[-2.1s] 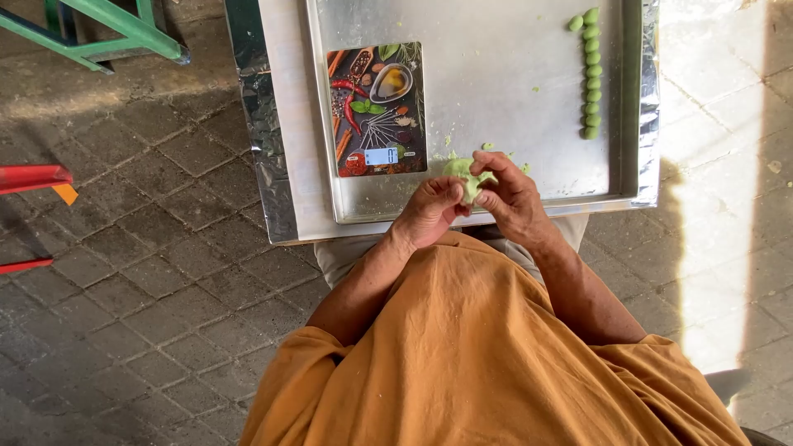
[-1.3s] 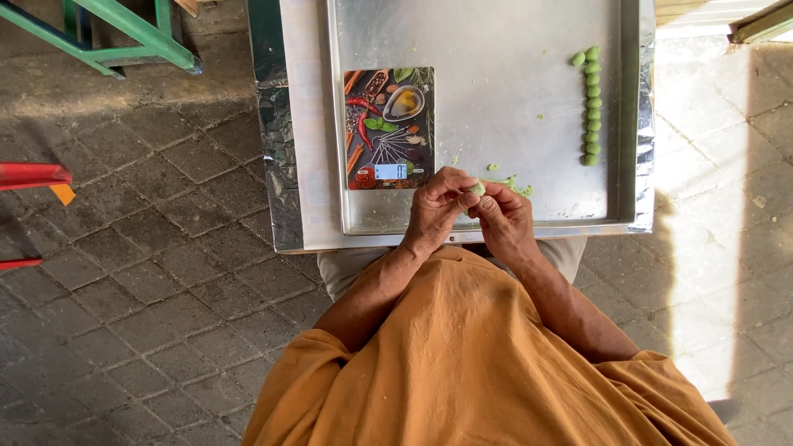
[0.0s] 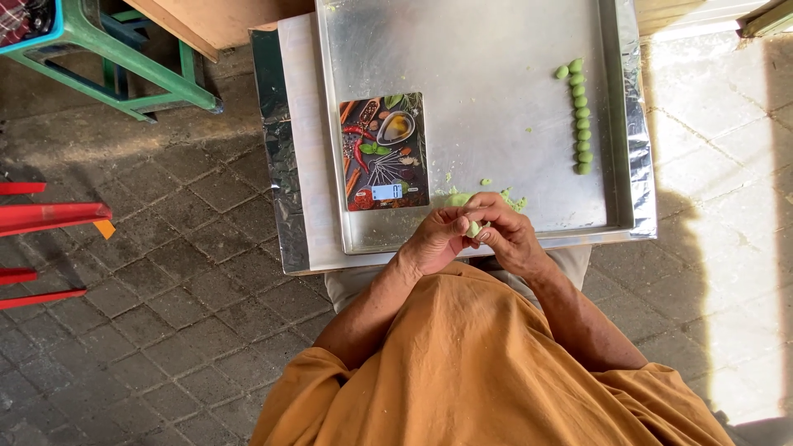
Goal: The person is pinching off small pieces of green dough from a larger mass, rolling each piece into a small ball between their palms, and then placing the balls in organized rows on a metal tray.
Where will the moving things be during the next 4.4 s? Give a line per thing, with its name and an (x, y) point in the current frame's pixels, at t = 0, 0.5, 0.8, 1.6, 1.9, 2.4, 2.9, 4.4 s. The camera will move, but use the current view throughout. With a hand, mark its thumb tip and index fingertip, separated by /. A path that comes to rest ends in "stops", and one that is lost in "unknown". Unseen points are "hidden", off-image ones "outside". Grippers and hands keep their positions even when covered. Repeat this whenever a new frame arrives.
small green dough ball: (472, 228) (476, 214) (474, 214) (462, 208) (462, 205) (472, 210) stops
left hand: (469, 219)/(472, 224) (471, 210)/(478, 204) (467, 212)/(471, 206) (454, 201)/(459, 196) (456, 207)/(462, 207) (463, 201)/(467, 203) (465, 207)/(466, 204) (470, 212)/(472, 203)
right hand: (478, 230)/(470, 218) (482, 208)/(483, 208) (479, 212)/(487, 196) (462, 210)/(468, 201) (468, 207)/(464, 199) (488, 199)/(478, 207) (470, 212)/(479, 194) (478, 196)/(471, 208)

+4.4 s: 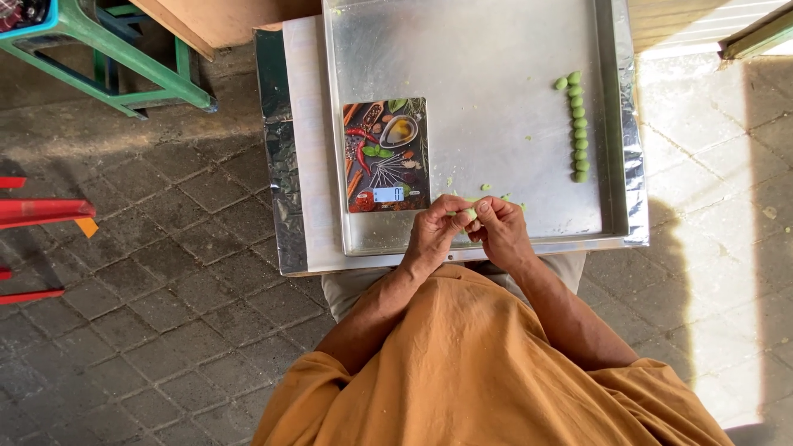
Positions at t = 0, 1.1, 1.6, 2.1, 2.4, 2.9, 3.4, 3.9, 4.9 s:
right hand: (479, 201)/(471, 214) (474, 210)/(478, 207) (475, 209)/(480, 199) (475, 213)/(469, 212) (478, 209)/(476, 197) (488, 207)/(480, 214) (481, 214)/(478, 214) (468, 211)/(469, 201) (465, 220)/(475, 207)

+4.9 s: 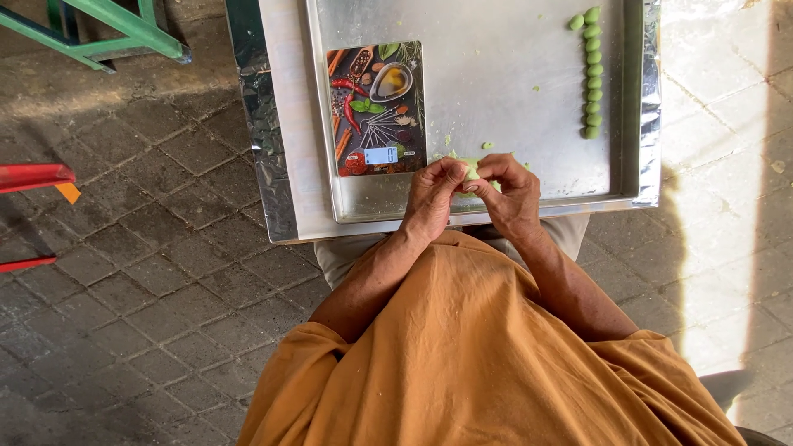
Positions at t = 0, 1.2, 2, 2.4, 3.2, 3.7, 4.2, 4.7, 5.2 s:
left hand: (461, 166)/(466, 168) (477, 179)/(490, 164) (400, 163)/(441, 102) (392, 149)/(427, 88) (421, 209)/(430, 111) (410, 209)/(443, 116) (443, 189)/(453, 120) (405, 178)/(443, 119) (390, 173)/(425, 106)
right hand: (465, 183)/(477, 168) (523, 176)/(505, 131) (437, 230)/(446, 161) (423, 243)/(427, 176) (434, 222)/(449, 153) (445, 244)/(453, 173) (451, 213)/(469, 136) (448, 201)/(473, 123) (437, 212)/(451, 146)

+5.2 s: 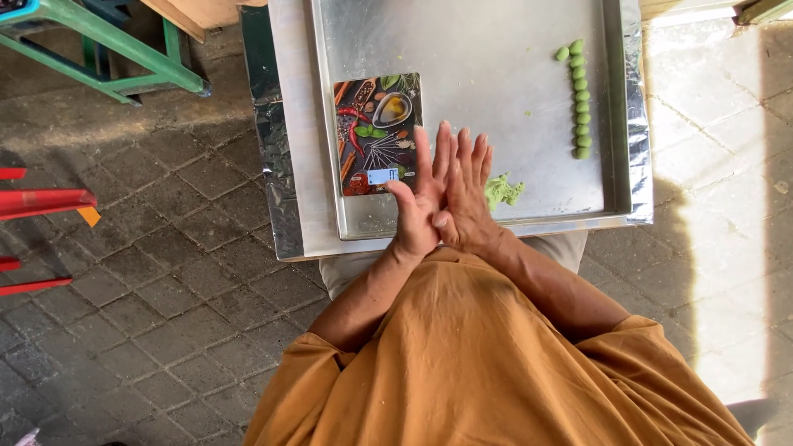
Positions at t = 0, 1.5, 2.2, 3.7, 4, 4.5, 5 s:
left hand: (387, 188)/(420, 128) (379, 216)/(405, 144) (407, 190)/(435, 145) (390, 181)/(431, 124) (416, 192)/(443, 145) (388, 187)/(422, 136) (372, 183)/(407, 116)
right hand: (433, 225)/(444, 164) (407, 260)/(386, 174) (449, 194)/(463, 120) (442, 211)/(450, 151) (431, 214)/(432, 140) (437, 193)/(445, 128) (430, 222)/(436, 159)

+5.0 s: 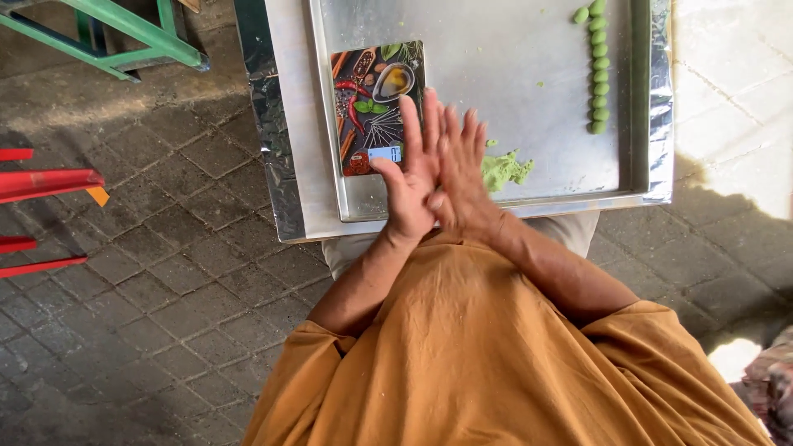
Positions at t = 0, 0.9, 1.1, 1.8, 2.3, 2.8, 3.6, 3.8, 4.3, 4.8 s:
small green dough ball: hidden hidden hidden hidden hidden hidden (448, 188) (452, 187) (550, 86) (581, 26)
left hand: (370, 166)/(408, 91) (377, 155)/(410, 103) (387, 157)/(424, 108) (397, 149)/(433, 92) (440, 248)/(436, 169) (431, 168)/(466, 135) (393, 139)/(451, 113) (399, 137)/(453, 114) (377, 168)/(417, 137) (379, 176)/(413, 147)
right hand: (433, 205)/(439, 138) (429, 234)/(413, 174) (424, 239)/(405, 171) (432, 238)/(426, 166) (450, 196)/(459, 131) (435, 209)/(441, 126) (458, 193)/(446, 175) (457, 191)/(448, 175) (549, 91)/(555, 84) (583, 35)/(587, 20)

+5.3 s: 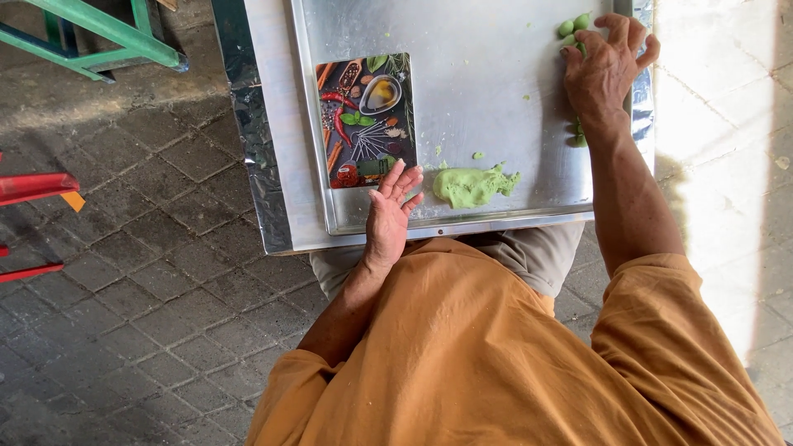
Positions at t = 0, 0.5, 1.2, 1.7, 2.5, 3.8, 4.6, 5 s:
left hand: (370, 194)/(401, 163) (375, 194)/(404, 165) (471, 207)/(472, 192) (467, 205)/(472, 191) (471, 209)/(473, 192) (361, 122)/(357, 100) (322, 134)/(319, 107) (329, 135)/(327, 111)
right hand: (567, 50)/(575, 39) (593, 62)/(569, 47) (491, 190)/(484, 175) (499, 164)/(493, 156) (503, 160)/(502, 151) (486, 178)/(489, 174) stops

